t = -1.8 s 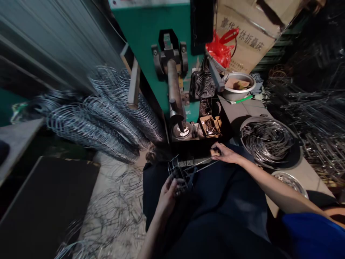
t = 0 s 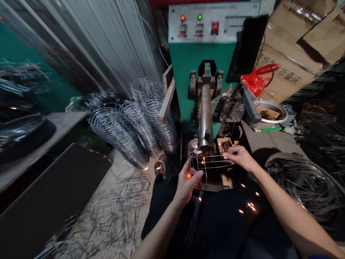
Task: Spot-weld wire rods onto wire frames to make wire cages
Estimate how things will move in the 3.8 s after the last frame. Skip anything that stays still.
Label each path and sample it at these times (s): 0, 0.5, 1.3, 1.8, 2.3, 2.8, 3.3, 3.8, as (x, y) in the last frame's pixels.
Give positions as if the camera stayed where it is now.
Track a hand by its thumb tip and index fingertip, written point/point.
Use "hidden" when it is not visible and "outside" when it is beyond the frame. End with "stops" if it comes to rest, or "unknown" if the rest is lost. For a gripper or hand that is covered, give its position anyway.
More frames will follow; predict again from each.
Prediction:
curved wire cage frame: (208, 165) (208, 164) (206, 157) (206, 155) (223, 236) (215, 239) (212, 220) (213, 219)
left hand: (202, 172)/(192, 157) (202, 171)/(193, 158) (200, 164)/(191, 150) (202, 163)/(193, 150) (193, 230)/(191, 219) (206, 194)/(208, 187) (199, 174)/(199, 174) (192, 168)/(192, 171)
right hand: (222, 154)/(232, 159) (226, 161)/(232, 168) (220, 153)/(229, 159) (221, 152)/(229, 158) (237, 191)/(236, 194) (232, 199)/(226, 190) (220, 174)/(217, 170) (216, 165)/(213, 165)

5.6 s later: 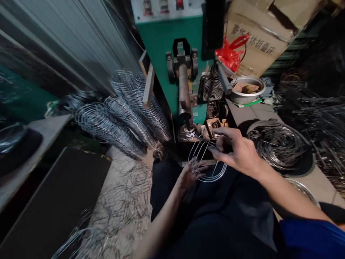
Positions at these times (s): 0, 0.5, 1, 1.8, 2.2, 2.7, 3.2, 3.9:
curved wire cage frame: (208, 161) (198, 152) (189, 150) (188, 150) (186, 149) (182, 146) (179, 142) (177, 140)
small metal wire piece: hidden hidden hidden hidden (209, 141) (194, 136) (191, 133) (189, 130)
left hand: (189, 162)/(197, 157) (195, 164)/(185, 160) (189, 163)/(178, 162) (187, 162)/(177, 161) (186, 162)/(175, 162) (183, 160)/(173, 160) (183, 156)/(173, 157) (181, 153)/(171, 154)
right hand: (213, 149)/(213, 129) (282, 191)/(283, 196) (283, 196)/(283, 198) unknown

